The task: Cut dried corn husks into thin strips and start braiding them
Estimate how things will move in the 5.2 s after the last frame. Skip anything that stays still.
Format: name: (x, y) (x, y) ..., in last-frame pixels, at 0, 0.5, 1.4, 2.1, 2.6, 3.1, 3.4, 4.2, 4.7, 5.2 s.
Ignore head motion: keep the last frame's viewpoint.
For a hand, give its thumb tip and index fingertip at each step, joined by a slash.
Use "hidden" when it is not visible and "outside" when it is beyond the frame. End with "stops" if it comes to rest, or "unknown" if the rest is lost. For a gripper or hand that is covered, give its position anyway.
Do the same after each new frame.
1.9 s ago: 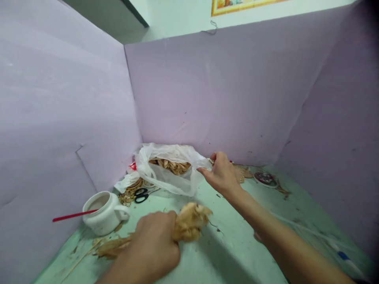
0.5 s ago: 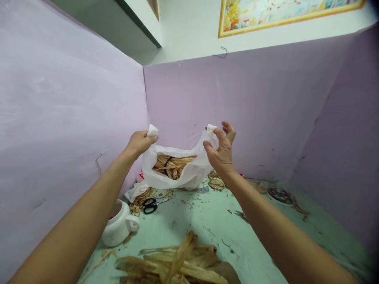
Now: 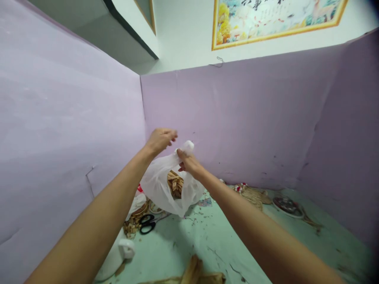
white plastic bag of husks: (172, 184) (175, 186) (175, 182) (177, 178) (181, 180) stops
large bundle of dried corn husks: (192, 275) (192, 275) (192, 275) (192, 275) (192, 275) (183, 275) (193, 257) outside outside outside
left hand: (181, 142)/(183, 144) (175, 157)/(179, 158) unknown
right hand: (175, 149)/(176, 160) (180, 158)/(180, 165) (176, 166)/(172, 164) (198, 188)/(198, 188) (222, 204)/(219, 185) outside outside outside outside/(306, 279) (298, 279)/(308, 277)

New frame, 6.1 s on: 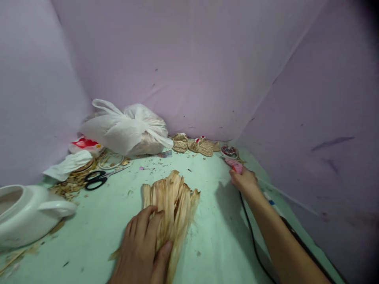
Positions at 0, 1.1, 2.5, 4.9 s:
large bundle of dried corn husks: (169, 215) (169, 215) (94, 221) (89, 216)
black-handled scissors: (102, 177) (114, 168) (93, 181) (175, 199)
small bunch of corn husk strips: hidden (186, 182) (147, 224) (253, 148)
left hand: (161, 240)/(161, 215) (95, 180)/(102, 176) (80, 181)/(84, 173) (179, 204)/(175, 200)
right hand: (227, 172)/(230, 171) (181, 182)/(185, 177) (127, 201)/(125, 200) (252, 124)/(253, 125)

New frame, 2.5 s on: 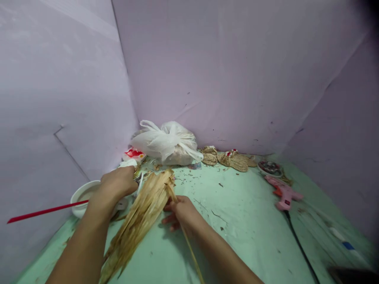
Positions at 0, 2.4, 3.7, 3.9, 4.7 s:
black-handled scissors: (140, 183) (214, 211) (206, 230) (207, 231) (197, 218)
small bunch of corn husk strips: (184, 230) (308, 165) (253, 269) (254, 280) (253, 282)
left hand: (134, 182)/(135, 176) (216, 217)/(210, 212) (202, 243)/(203, 228) (201, 242)/(206, 231) (198, 231)/(201, 221)
right hand: (166, 204)/(164, 203) (304, 136)/(306, 137) (220, 212)/(220, 223) (216, 218)/(212, 226) (214, 217)/(214, 232)

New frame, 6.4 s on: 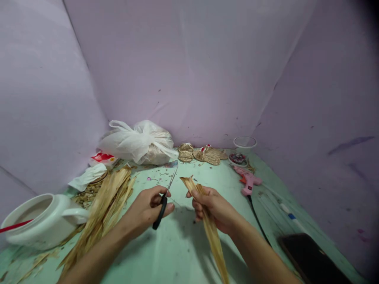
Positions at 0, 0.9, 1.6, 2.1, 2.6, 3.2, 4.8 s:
black-handled scissors: (165, 199) (169, 208) (169, 211) (126, 177) (134, 189) (175, 205) (103, 170)
small bunch of corn husk strips: (210, 229) (214, 230) (219, 237) (216, 230) (212, 227) (198, 234) (211, 229)
left hand: (174, 207)/(171, 201) (165, 218)/(171, 222) (166, 227)/(177, 223) (125, 186)/(128, 181) (126, 201)/(130, 196) (185, 218)/(180, 203) (101, 181)/(103, 179)
right hand: (191, 188)/(189, 196) (184, 196)/(187, 207) (182, 207)/(189, 219) (187, 194)/(201, 201) (190, 191)/(199, 196) (183, 191)/(182, 196) (186, 200)/(193, 202)

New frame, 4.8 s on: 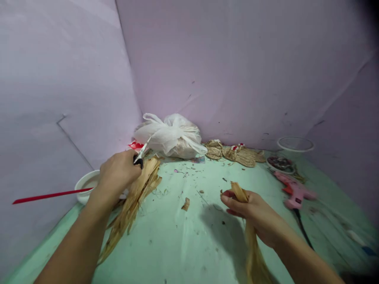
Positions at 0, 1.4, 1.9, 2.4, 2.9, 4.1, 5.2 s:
black-handled scissors: (140, 156) hidden (167, 168) (196, 191) (180, 176) (167, 167) (207, 207)
small bunch of corn husk strips: (251, 235) (246, 241) (237, 239) (225, 240) (243, 243) (257, 244) (260, 241)
thin corn husk strip: hidden hidden hidden (209, 224) (227, 224) (243, 229) (243, 216)
wide corn husk: hidden hidden (176, 185) (203, 205) (170, 214) (153, 209) (159, 191)
right hand: (220, 198)/(227, 201) (213, 197)/(216, 200) (210, 197)/(208, 195) (208, 201)/(211, 205) (219, 199)/(214, 197) (226, 194)/(224, 193) (227, 197)/(229, 200)

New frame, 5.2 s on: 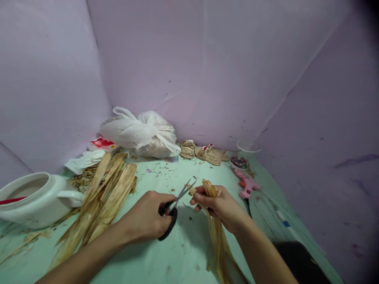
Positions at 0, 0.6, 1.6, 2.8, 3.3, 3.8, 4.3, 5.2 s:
black-handled scissors: (174, 206) (168, 210) (123, 170) (162, 188) (164, 192) (162, 186) (157, 184) (176, 216)
small bunch of corn husk strips: (216, 231) (221, 234) (216, 230) (194, 230) (203, 230) (201, 252) (205, 261) (208, 237)
wide corn husk: (117, 197) (117, 197) (117, 197) (175, 213) (195, 212) (180, 226) (168, 238) (190, 210)
left hand: (170, 217)/(171, 221) (161, 225)/(166, 226) (123, 179)/(126, 173) (171, 198)/(167, 183) (177, 197)/(170, 190) (171, 198)/(165, 184) (161, 195)/(162, 179) (164, 223)/(178, 214)
right hand: (192, 194)/(194, 197) (194, 199)/(193, 207) (194, 194)/(199, 197) (188, 183)/(177, 186) (188, 186)/(190, 193) (179, 198)/(179, 204) (173, 204)/(175, 202) (195, 192)/(200, 195)

